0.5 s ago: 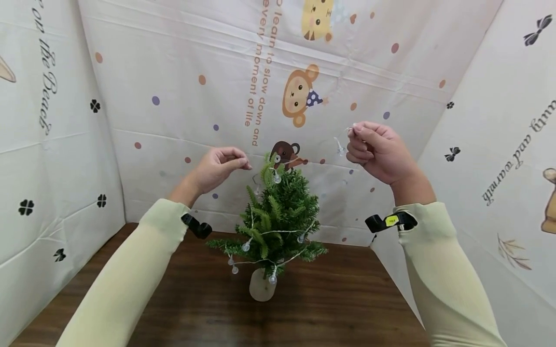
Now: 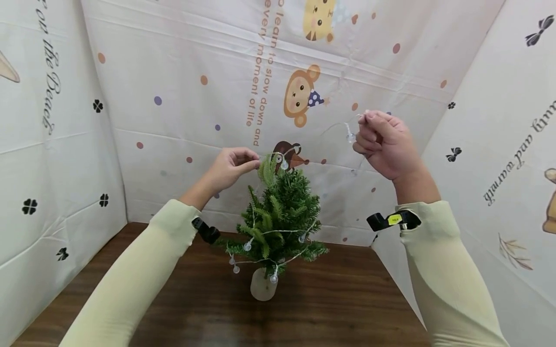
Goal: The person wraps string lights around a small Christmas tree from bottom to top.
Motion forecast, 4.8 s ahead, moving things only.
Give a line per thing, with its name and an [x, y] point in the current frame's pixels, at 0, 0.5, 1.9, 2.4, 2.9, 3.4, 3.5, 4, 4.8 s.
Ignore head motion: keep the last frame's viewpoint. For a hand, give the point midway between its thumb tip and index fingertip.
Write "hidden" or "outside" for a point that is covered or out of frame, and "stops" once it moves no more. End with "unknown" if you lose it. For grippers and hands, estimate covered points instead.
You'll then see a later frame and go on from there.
string lights with clear bulbs: [278, 229] [279, 230] [292, 230] [292, 229] [291, 229] [292, 231] [291, 230] [289, 225] [286, 220]
left hand: [261, 163] [264, 168] [328, 204] [323, 204] [320, 209] [312, 218] [310, 219] [303, 203] [278, 137]
right hand: [367, 121] [389, 147] [395, 178] [386, 196] [368, 184] [346, 161] [341, 154] [317, 147] [296, 137]

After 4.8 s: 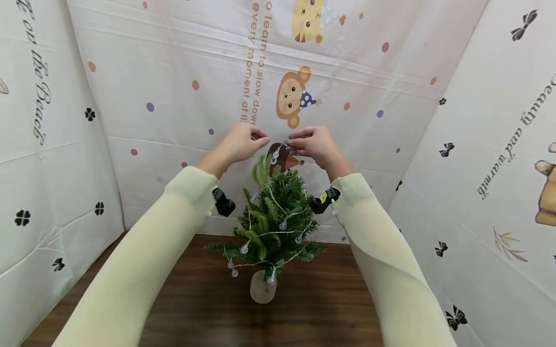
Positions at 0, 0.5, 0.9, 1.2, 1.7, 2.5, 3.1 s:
left hand: [270, 139] [284, 149] [275, 140] [264, 144] [256, 152] [292, 175] [294, 186]
right hand: [289, 138] [288, 137] [286, 145] [279, 155] [276, 160] [289, 167] [302, 161]

